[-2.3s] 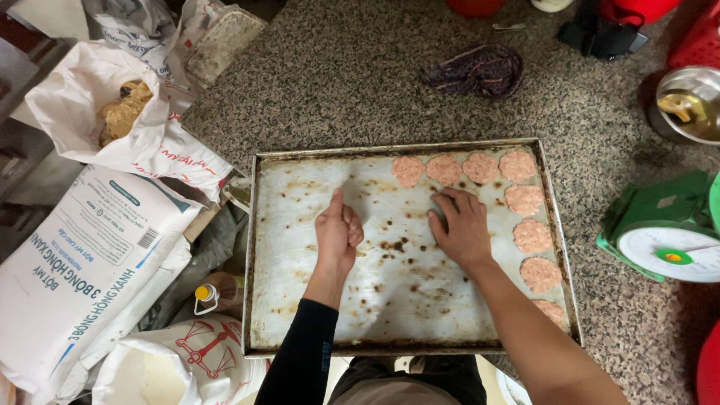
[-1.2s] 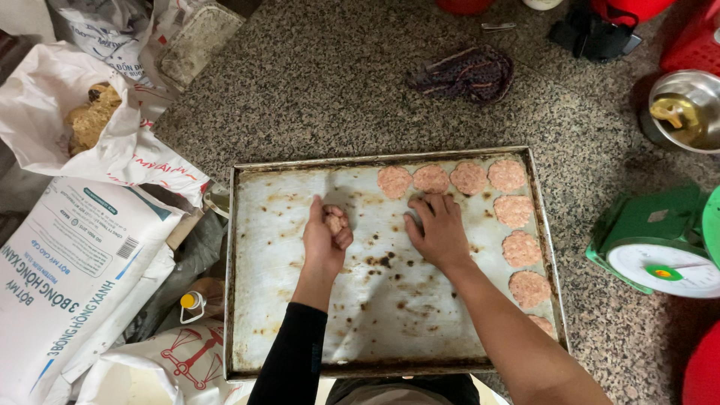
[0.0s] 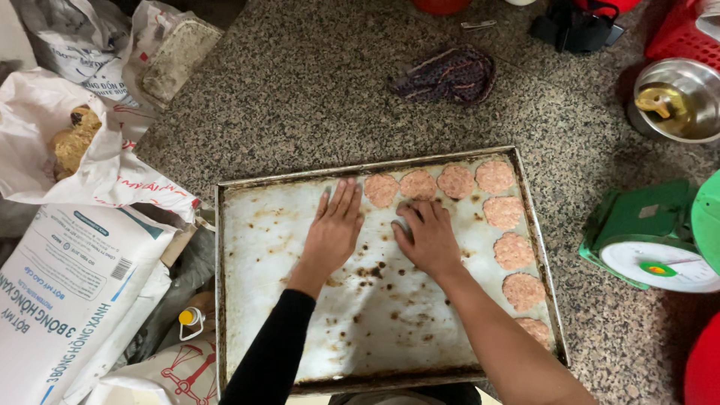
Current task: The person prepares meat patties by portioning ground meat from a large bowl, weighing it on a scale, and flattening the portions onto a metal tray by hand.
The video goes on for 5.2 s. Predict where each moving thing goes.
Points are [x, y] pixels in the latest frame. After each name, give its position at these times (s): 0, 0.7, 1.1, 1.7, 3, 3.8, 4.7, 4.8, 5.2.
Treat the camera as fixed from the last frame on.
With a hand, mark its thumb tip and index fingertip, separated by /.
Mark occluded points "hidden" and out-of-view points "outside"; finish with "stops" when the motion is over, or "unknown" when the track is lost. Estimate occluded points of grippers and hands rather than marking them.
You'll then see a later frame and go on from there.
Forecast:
left hand: [362, 217]/[357, 185] [367, 205]/[355, 176] [363, 226]/[349, 193] [362, 211]/[350, 181] [361, 227]/[349, 193] [343, 198]/[346, 185] [352, 193]/[347, 176] [365, 209]/[360, 183] [337, 198]/[337, 181]

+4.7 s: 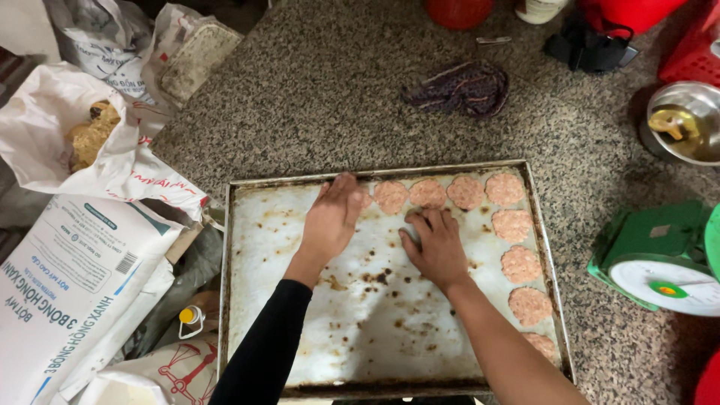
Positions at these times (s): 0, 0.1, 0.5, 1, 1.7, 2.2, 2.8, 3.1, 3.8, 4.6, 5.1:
left hand: [360, 195]/[356, 178] [372, 211]/[368, 186] [345, 199]/[346, 183] [367, 206]/[363, 179] [345, 199]/[348, 181] [368, 217]/[364, 191] [365, 217]/[360, 187] [332, 205]/[327, 177] [420, 254]/[420, 218] outside outside
right hand: [403, 233]/[408, 219] [402, 232]/[409, 219] [403, 233]/[409, 219] [402, 233]/[408, 219] [402, 234]/[408, 220] [401, 235]/[408, 220] [403, 237]/[409, 221] [405, 237]/[412, 220] [577, 306]/[576, 284] outside outside

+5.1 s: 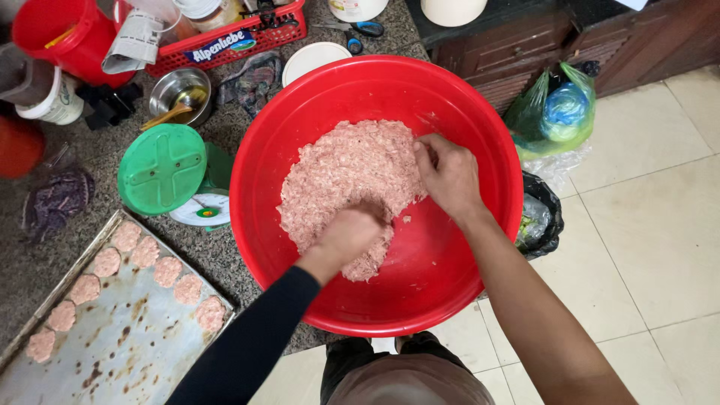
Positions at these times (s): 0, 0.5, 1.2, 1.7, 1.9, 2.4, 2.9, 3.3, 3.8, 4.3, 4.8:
pink ground meat portion: hidden hidden hidden [331, 179] [313, 202] [173, 167] [169, 175] stops
left hand: [366, 228]/[371, 231] [355, 211]/[365, 209] [356, 199]/[360, 186] [332, 195]/[334, 172] [317, 211]/[325, 193] [175, 168]/[169, 159] [147, 161]/[149, 151] [152, 165]/[160, 157] [225, 179]/[233, 167] [336, 193]/[339, 193] [347, 189]/[355, 184]
right hand: [418, 146]/[420, 144] [413, 151]/[418, 151] [413, 153]/[415, 149] [409, 155]/[412, 154] [407, 156]/[408, 154] [303, 143]/[307, 143] [211, 155]/[221, 153] [204, 157]/[217, 154] [303, 147]/[306, 149] [383, 168]/[386, 167] [382, 163]/[384, 161]

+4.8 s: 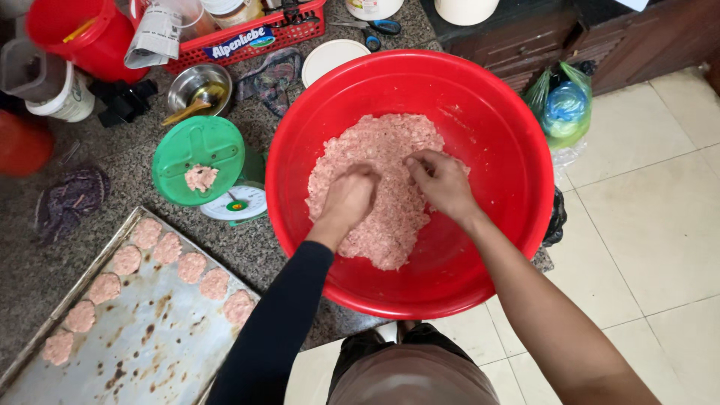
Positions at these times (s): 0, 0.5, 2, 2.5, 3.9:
pink ground meat portion: [200, 178] [200, 178] hidden [129, 278] outside
left hand: [369, 189]/[376, 184] [325, 165]/[338, 151] [198, 179]/[197, 169] [94, 275]/[110, 267] outside
right hand: [408, 162]/[408, 161] [412, 159]/[407, 159] [278, 166]/[282, 167] [183, 213]/[186, 213] [50, 362]/[49, 354]

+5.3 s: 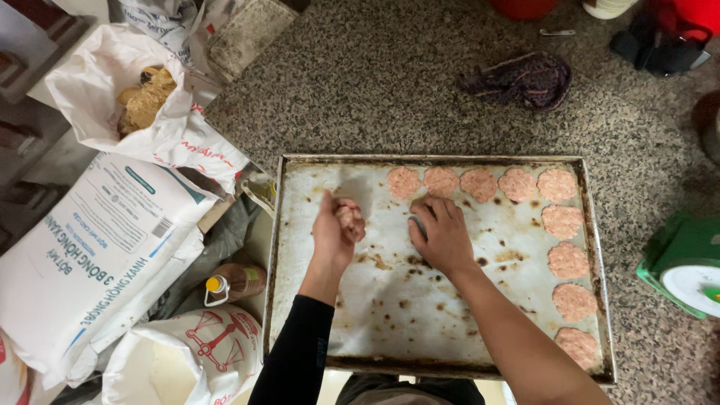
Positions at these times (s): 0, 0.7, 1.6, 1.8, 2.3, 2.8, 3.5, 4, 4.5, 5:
pink ground meat portion: [347, 217] [343, 225] hidden hidden hidden [369, 179] stops
left hand: [330, 190]/[350, 202] [323, 197]/[341, 210] [379, 191]/[372, 162] [387, 203]/[377, 173] [392, 196]/[381, 168] [380, 210]/[374, 177] [369, 184]/[360, 152] [385, 209]/[380, 178] [352, 168]/[351, 146] [380, 205]/[376, 178]

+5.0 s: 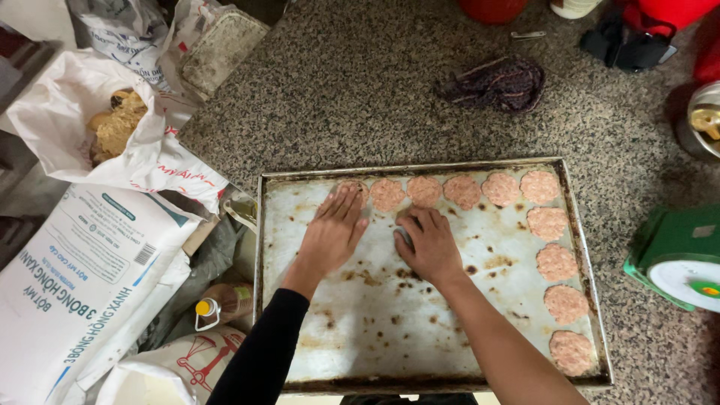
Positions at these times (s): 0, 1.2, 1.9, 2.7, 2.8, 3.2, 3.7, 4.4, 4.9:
left hand: [364, 221]/[359, 194] [367, 230]/[358, 197] [341, 216]/[333, 186] outside outside outside outside outside outside
right hand: [398, 238]/[401, 223] [398, 239]/[402, 225] [398, 240]/[401, 225] outside outside outside outside outside outside

